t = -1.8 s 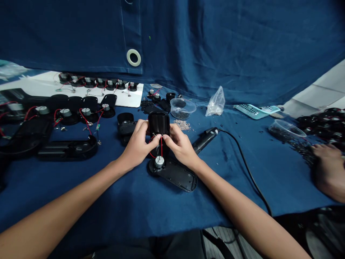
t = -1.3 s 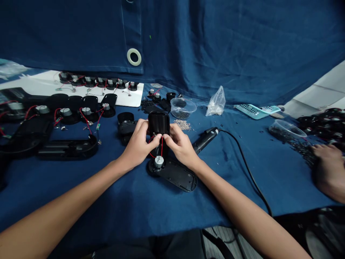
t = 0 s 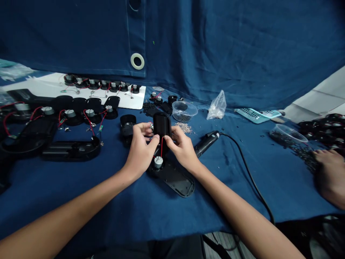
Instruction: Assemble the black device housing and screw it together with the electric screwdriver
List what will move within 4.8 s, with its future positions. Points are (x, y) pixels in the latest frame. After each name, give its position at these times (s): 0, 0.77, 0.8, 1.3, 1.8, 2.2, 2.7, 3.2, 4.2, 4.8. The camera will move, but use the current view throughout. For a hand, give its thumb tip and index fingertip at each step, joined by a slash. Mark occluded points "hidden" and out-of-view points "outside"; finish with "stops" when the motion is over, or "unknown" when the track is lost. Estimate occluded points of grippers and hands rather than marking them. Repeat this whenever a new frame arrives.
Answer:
black oval cover with wired motor: (173, 177) (166, 179) (166, 179) (162, 183) (160, 185) (160, 185) (160, 185) (160, 185) (167, 184) (156, 180)
left hand: (157, 135)/(150, 126) (161, 138)/(161, 144) (161, 138)/(161, 144) (161, 139)/(160, 146) (162, 138)/(161, 129) (161, 138)/(158, 132) (160, 140)/(157, 131) (160, 140)/(158, 131) (161, 140)/(158, 132) (160, 137)/(155, 136)

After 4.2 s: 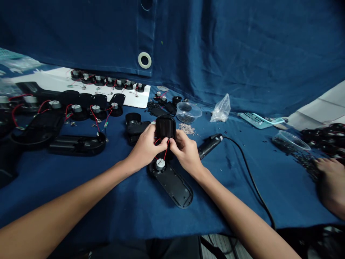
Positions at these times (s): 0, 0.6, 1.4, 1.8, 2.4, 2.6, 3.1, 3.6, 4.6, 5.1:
black oval cover with wired motor: (172, 183) (161, 179) (161, 180) (161, 180) (161, 180) (161, 180) (161, 180) (161, 180) (166, 180) (166, 182)
left hand: (166, 139)/(164, 132) (166, 136)/(161, 135) (165, 137)/(163, 141) (166, 138)/(165, 140) (164, 136)/(158, 122) (166, 137)/(164, 130) stops

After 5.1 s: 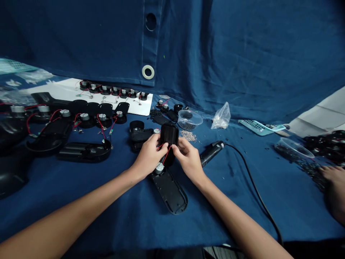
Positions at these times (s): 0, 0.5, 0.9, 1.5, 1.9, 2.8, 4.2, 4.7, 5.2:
left hand: (167, 145)/(167, 140) (169, 146)/(167, 141) (169, 146)/(167, 142) (168, 146)/(165, 144) (167, 145)/(167, 147) (165, 146)/(165, 148) (169, 146)/(166, 137) (168, 146)/(166, 138) (167, 145)/(166, 140)

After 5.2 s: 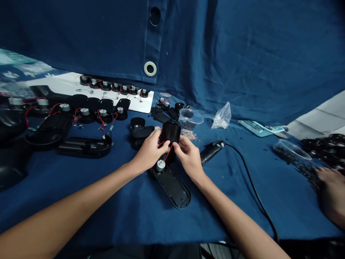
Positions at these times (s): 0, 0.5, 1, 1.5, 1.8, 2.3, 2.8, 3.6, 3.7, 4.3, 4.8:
black oval cover with wired motor: (171, 185) (173, 182) (179, 181) (181, 184) stops
left hand: (169, 142)/(167, 138) (167, 140)/(165, 137) (169, 143)/(167, 138) (171, 139)/(176, 129) (169, 138)/(176, 129) (169, 138)/(172, 134) (168, 144)/(169, 135) stops
right hand: (173, 144)/(172, 139) (179, 140)/(178, 144) (172, 143)/(169, 148) (173, 143)/(173, 147) (171, 142)/(172, 145) (176, 141)/(175, 133) (173, 144)/(173, 140) stops

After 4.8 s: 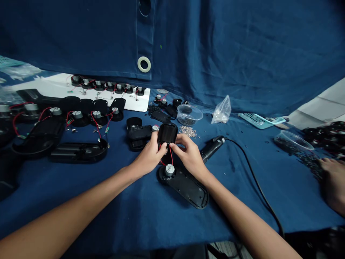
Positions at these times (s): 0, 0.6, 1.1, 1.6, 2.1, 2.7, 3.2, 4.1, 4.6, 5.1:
left hand: (166, 143)/(164, 134) (167, 144)/(163, 133) (168, 143)/(164, 134) (167, 144)/(163, 132) (161, 137)/(171, 139) (164, 139)/(173, 140) (161, 137)/(171, 140) (168, 142)/(169, 136) (168, 146)/(166, 138) (169, 145)/(165, 140)
right hand: (172, 144)/(172, 140) (172, 144)/(171, 137) (174, 144)/(172, 134) (172, 144)/(170, 148) (168, 144)/(169, 150) (170, 146)/(175, 152) (171, 147)/(172, 152) (175, 143)/(173, 131) (172, 146)/(169, 135) (173, 145)/(169, 138)

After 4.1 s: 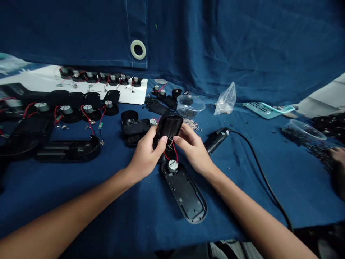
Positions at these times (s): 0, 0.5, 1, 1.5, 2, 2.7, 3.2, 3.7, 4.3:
black oval cover with wired motor: (184, 192) (184, 192) (184, 192) (182, 195) (182, 195) (171, 199) (175, 194) stops
right hand: (174, 137)/(171, 124) (171, 141)/(167, 129) (171, 140)/(168, 132) (171, 141)/(168, 134) (170, 140)/(168, 133) (169, 142)/(166, 134) (178, 142)/(175, 127) (175, 134)/(178, 135) (179, 136)/(177, 137)

